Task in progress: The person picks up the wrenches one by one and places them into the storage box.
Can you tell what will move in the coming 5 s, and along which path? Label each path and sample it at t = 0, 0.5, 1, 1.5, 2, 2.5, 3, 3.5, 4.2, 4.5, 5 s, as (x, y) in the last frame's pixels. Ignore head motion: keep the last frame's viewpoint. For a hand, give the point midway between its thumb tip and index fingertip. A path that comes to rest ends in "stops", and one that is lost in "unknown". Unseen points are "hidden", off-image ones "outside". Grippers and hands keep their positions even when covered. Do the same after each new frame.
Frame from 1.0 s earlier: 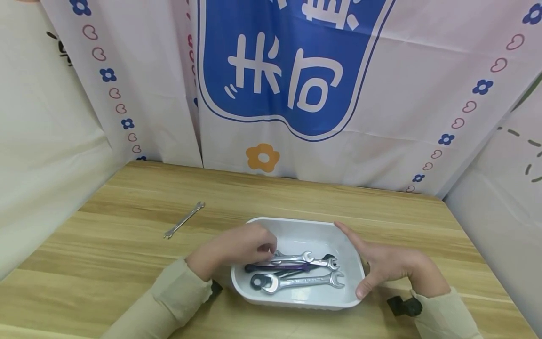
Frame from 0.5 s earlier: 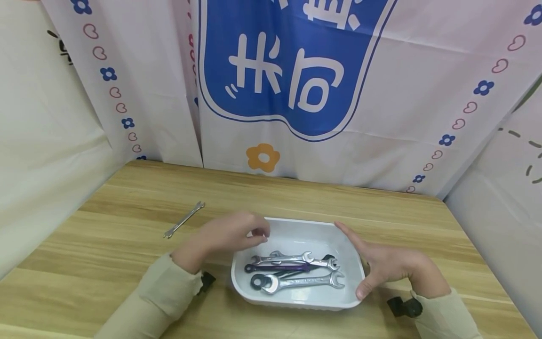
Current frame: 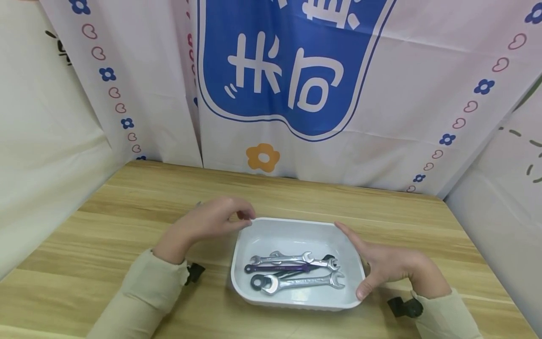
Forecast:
small silver open-end wrench: (184, 220) (184, 220) (184, 220) (184, 220) (185, 220) (185, 220) (187, 221) (190, 224) (190, 229) stops
left hand: (245, 223) (227, 212) (210, 210) (197, 209) (191, 212) (186, 215) (187, 219) (188, 223) (183, 231) (184, 231) (189, 230)

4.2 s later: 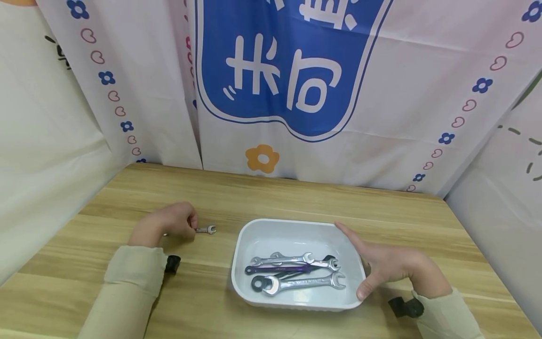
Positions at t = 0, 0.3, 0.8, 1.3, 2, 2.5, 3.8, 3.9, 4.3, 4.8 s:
small silver open-end wrench: (190, 231) (189, 232) (192, 231) (193, 229) (198, 225) (213, 225) (267, 243) (271, 247) (287, 271) (284, 285)
left hand: (183, 233) (184, 233) (189, 232) (191, 229) (197, 225) (207, 226) (259, 246) (264, 249) (278, 269) (276, 285)

